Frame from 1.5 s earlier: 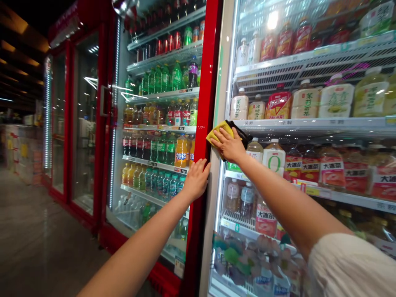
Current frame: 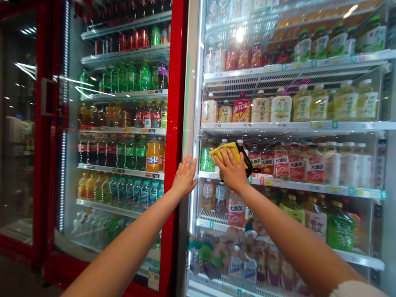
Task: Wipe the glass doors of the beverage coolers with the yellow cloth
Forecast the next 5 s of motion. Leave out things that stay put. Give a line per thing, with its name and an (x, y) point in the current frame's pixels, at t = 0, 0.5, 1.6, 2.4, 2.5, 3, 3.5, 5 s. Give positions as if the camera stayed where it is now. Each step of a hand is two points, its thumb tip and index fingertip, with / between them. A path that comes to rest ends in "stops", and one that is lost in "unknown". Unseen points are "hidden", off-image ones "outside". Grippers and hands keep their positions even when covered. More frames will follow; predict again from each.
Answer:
yellow cloth with black trim: (229, 157) (246, 164) (281, 172) (315, 155) (330, 170) (340, 168) (334, 173) outside
left hand: (195, 178)/(197, 159) (209, 176)/(211, 156) (239, 179)/(243, 159) (254, 189)/(253, 164) (255, 188)/(253, 164) (258, 181)/(257, 162) (279, 190)/(289, 176) (329, 208)/(350, 197)
right hand: (219, 169)/(211, 158) (238, 174)/(229, 165) (271, 178)/(262, 168) (303, 162)/(295, 146) (314, 175)/(309, 158) (327, 175)/(318, 156) (325, 182)/(313, 165) (389, 189)/(390, 169)

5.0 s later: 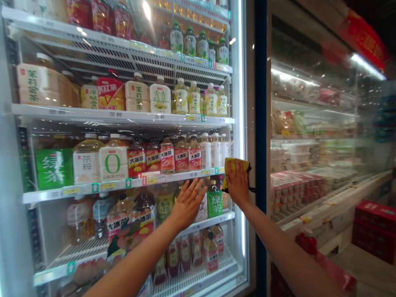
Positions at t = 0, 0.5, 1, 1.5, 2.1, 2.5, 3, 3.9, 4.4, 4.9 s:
yellow cloth with black trim: (236, 172) (245, 173) (248, 177) (251, 188) (246, 193) (236, 197) (225, 198) (184, 201) (167, 203) (143, 210)
left hand: (196, 203)/(207, 188) (209, 206)/(222, 193) (217, 206)/(229, 194) (220, 212)/(232, 198) (215, 216)/(222, 196) (204, 219)/(208, 197) (187, 224)/(191, 201) (147, 236)/(154, 210) (123, 249)/(129, 220) (94, 256)/(100, 226)
right hand: (229, 174)/(228, 160) (240, 174)/(240, 161) (242, 179)/(241, 165) (245, 192)/(243, 179) (241, 195)/(236, 182) (232, 203)/(223, 193) (222, 206)/(212, 198) (180, 210)/(169, 198) (161, 214)/(150, 201) (135, 225)/(123, 212)

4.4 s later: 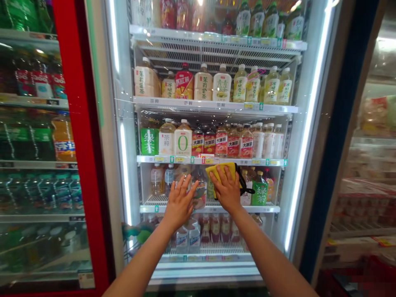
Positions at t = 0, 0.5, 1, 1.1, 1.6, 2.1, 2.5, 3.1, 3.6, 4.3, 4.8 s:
yellow cloth with black trim: (223, 177) (206, 178) (191, 178) (195, 183) (183, 183) (173, 183) (157, 184) (155, 177) (125, 160) (119, 198) (122, 202)
left hand: (193, 201)/(198, 182) (177, 200)/(181, 181) (159, 202)/(164, 182) (156, 203)/(161, 183) (145, 205)/(151, 185) (134, 208)/(140, 188) (126, 211)/(128, 189) (119, 218)/(118, 196) (114, 223)/(116, 199) (113, 241)/(116, 217) (112, 253)/(117, 225)
right hand: (218, 184)/(211, 172) (200, 187)/(193, 175) (186, 189)/(177, 177) (189, 197)/(179, 188) (180, 195)/(169, 186) (169, 194)/(157, 187) (155, 196)/(142, 189) (150, 189)/(139, 186) (122, 173)/(108, 170) (113, 212)/(101, 208) (111, 218)/(107, 218)

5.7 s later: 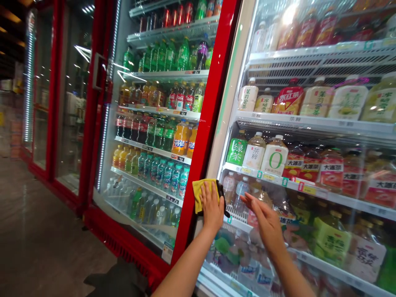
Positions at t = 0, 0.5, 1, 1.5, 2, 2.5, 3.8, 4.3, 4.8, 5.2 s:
yellow cloth with black trim: (207, 196) (216, 188) (217, 193) (240, 198) (263, 199) (278, 200) (319, 229) (344, 249) (381, 265) outside
left hand: (219, 198)/(212, 183) (223, 194)/(223, 179) (228, 200)/(225, 185) (250, 207)/(250, 190) (277, 212)/(277, 193) (294, 220)/(303, 204) (342, 263)/(366, 255) (367, 282)/outside outside outside
right hand: (250, 201)/(242, 194) (305, 241)/(293, 231) unknown

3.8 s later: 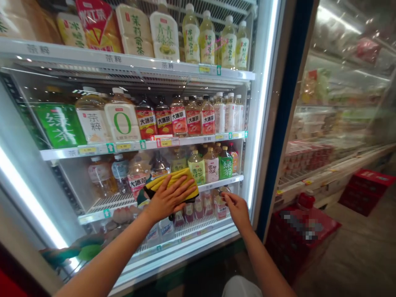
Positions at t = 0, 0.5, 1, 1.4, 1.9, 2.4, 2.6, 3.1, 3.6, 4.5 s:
yellow cloth with black trim: (172, 186) (192, 188) (209, 184) (223, 166) (237, 162) (247, 154) (246, 165) (253, 169) (253, 172) (247, 188)
left hand: (189, 200)/(197, 186) (204, 199)/(214, 188) (220, 195)/(230, 184) (234, 180)/(242, 166) (246, 176)/(256, 164) (256, 169)/(266, 156) (254, 177)/(266, 167) (258, 180)/(268, 170) (257, 181)/(266, 169) (251, 194)/(259, 185)
right hand: (225, 194)/(221, 192) (238, 183)/(231, 173) (250, 182)/(238, 172) (255, 180)/(244, 167) (264, 179)/(254, 167) (265, 179)/(259, 168) (267, 180)/(260, 170) (275, 175)/(268, 165) (266, 181)/(263, 169) (257, 195)/(256, 183)

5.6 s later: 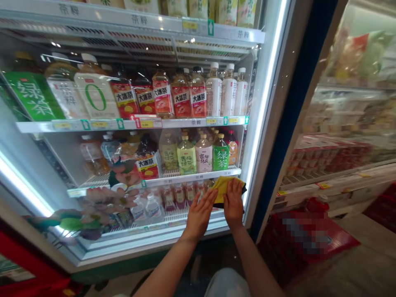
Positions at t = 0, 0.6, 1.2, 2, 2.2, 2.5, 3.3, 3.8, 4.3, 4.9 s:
yellow cloth with black trim: (228, 190) (206, 187) (181, 193) (159, 210) (145, 199) (140, 215) (114, 223) (105, 226) (96, 225) (72, 213)
left hand: (207, 207)/(217, 194) (190, 211)/(193, 193) (164, 223)/(164, 202) (103, 262)/(103, 235) (96, 262)/(98, 235) (82, 263)/(90, 232) (71, 250)/(62, 233) (69, 260)/(56, 246) (64, 266)/(53, 248) (51, 273)/(39, 254)
right hand: (225, 195)/(229, 180) (199, 196)/(197, 182) (173, 205)/(164, 191) (151, 219)/(139, 212) (133, 212)/(123, 201) (133, 228)/(118, 223) (111, 238)/(95, 235) (106, 237)/(86, 237) (98, 235)/(75, 241) (73, 233)/(51, 232)

